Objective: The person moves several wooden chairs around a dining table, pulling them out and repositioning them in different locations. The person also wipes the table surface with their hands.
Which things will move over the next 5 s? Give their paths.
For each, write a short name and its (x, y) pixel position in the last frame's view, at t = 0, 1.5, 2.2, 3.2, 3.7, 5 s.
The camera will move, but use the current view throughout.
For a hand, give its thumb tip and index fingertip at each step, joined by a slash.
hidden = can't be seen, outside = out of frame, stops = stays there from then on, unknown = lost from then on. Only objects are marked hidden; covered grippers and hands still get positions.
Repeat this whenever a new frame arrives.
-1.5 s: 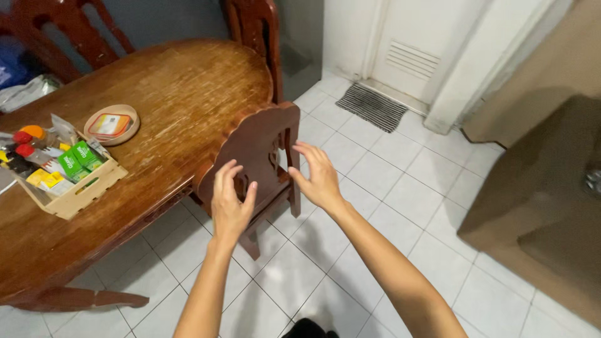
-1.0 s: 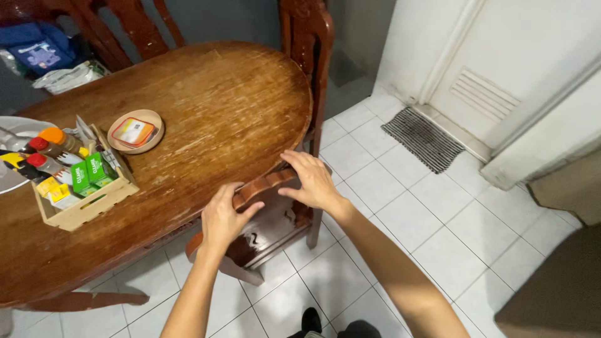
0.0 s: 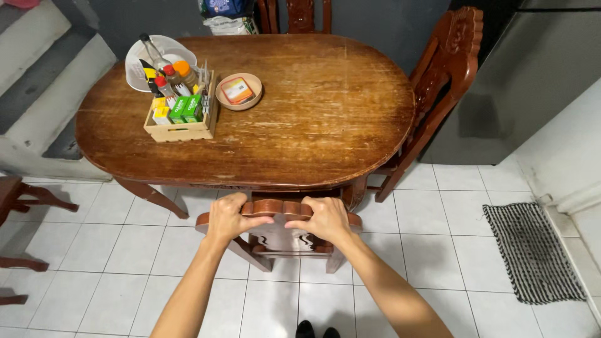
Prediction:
carved wooden dining chair: (279, 228) (333, 260) (401, 331) outside outside outside
left hand: (273, 220)/(238, 213) (342, 272)/(309, 289) outside outside outside outside
right hand: (286, 226)/(304, 208) (354, 265)/(353, 239) (443, 336)/(432, 310) outside outside outside

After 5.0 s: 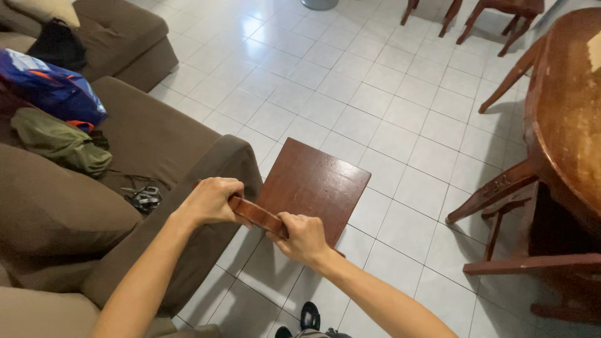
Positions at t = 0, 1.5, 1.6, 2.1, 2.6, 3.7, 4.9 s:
carved wooden dining chair: (296, 207) outside stops
carved wooden dining chair: (549, 249) (549, 249) (549, 249) (549, 249) (549, 249) outside (578, 287)
left hand: (248, 225)/(234, 200) (275, 186)/(273, 156) (305, 178)/(307, 151) (475, 216)/(486, 198) outside outside outside
right hand: (269, 235)/(276, 221) (281, 212)/(291, 187) (318, 200)/(332, 175) (514, 237)/(534, 229) outside outside outside

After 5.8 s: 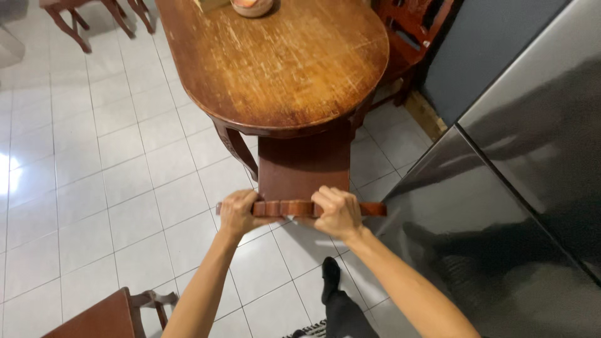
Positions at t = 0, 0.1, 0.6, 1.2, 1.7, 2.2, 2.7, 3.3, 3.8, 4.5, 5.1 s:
carved wooden dining chair: (302, 188) (299, 197) (286, 235) (263, 260) (227, 282) (201, 305) (216, 283) stops
left hand: (280, 217)/(257, 202) (273, 234)/(251, 219) (253, 297)/(224, 287) outside outside outside outside (220, 214)/(203, 200) (225, 149)/(217, 147) (214, 86)/(209, 83) (183, 67)/(180, 61)
right hand: (291, 222)/(319, 209) (286, 240)/(314, 225) (266, 316)/(294, 292) outside/(285, 335) outside outside outside (282, 189)/(286, 184) (273, 132)/(274, 122) (260, 96)/(264, 81) (212, 59)/(221, 45)

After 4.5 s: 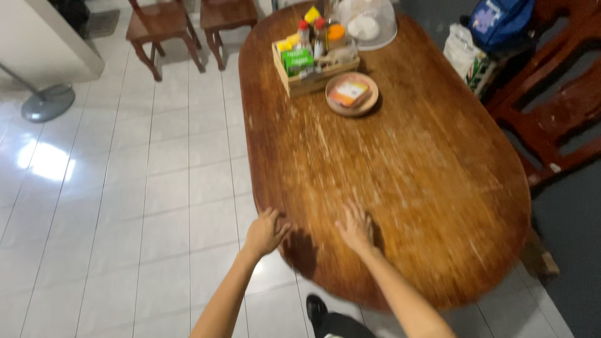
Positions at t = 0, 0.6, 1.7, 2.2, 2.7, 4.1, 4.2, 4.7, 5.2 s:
oval wooden dining table: (376, 141) (376, 141) (376, 141) (376, 141) (376, 141) (376, 141) (376, 141) (351, 138) (353, 138)
left hand: (288, 225)/(282, 215) (254, 172)/(252, 163) (251, 45)/(253, 39) (286, 18)/(291, 22) (312, 27)/(317, 30) (320, 44)/(316, 48) stops
right hand: (337, 223)/(345, 204) (288, 161)/(301, 145) (277, 56)/(289, 42) (303, 57)/(318, 52) (306, 41)/(320, 42) (296, 38)/(308, 45) (297, 40)/(309, 46) (292, 42)/(306, 39) (291, 43)/(304, 40)

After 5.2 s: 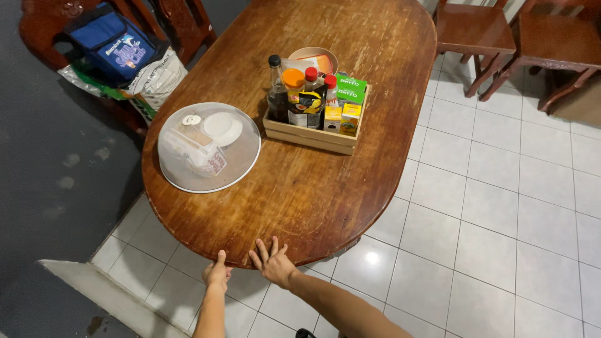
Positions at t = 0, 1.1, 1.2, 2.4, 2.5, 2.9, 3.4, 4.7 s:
oval wooden dining table: (300, 122) (263, 122) (263, 122) (263, 122) (263, 122) (340, 41) (339, 44) (331, 48)
left hand: (223, 244)/(229, 257) (391, 148)/(378, 134) (406, 138)/(395, 123) (427, 46)/(414, 32) (431, 49)/(415, 36) (436, 55)/(416, 32) (432, 60)/(413, 35) (427, 64)/(412, 41)
right hand: (270, 266)/(251, 249) (413, 163)/(419, 135) (426, 151)/(431, 124) (421, 35)/(423, 23) (418, 37)/(419, 26) (411, 34)/(410, 37) (410, 36)/(408, 44) (410, 41)/(408, 48)

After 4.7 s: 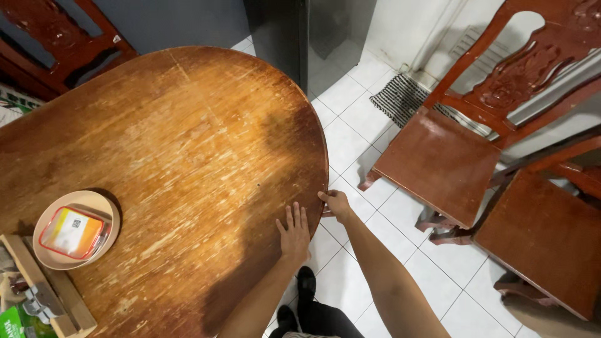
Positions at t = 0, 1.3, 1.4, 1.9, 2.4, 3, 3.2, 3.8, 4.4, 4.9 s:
oval wooden dining table: (150, 192) (158, 207) (160, 207) (164, 218) (152, 217) (143, 222) (140, 224) (137, 227) (146, 218) (167, 184)
left hand: (304, 249)/(301, 207) (317, 223)/(304, 202) (314, 229)/(305, 206) (315, 234)/(306, 209) (316, 231)/(305, 209) (319, 236)/(308, 213) (317, 239)/(307, 215) (318, 241)/(308, 218) (337, 234)/(305, 205) (337, 167)/(309, 150)
right hand: (319, 192)/(320, 196) (318, 209)/(303, 195) (320, 208)/(304, 196) (319, 209)/(303, 200) (318, 210)/(302, 200) (322, 215)/(305, 204) (322, 221)/(305, 207) (323, 219)/(305, 211) (331, 189)/(306, 178) (325, 141)/(306, 139)

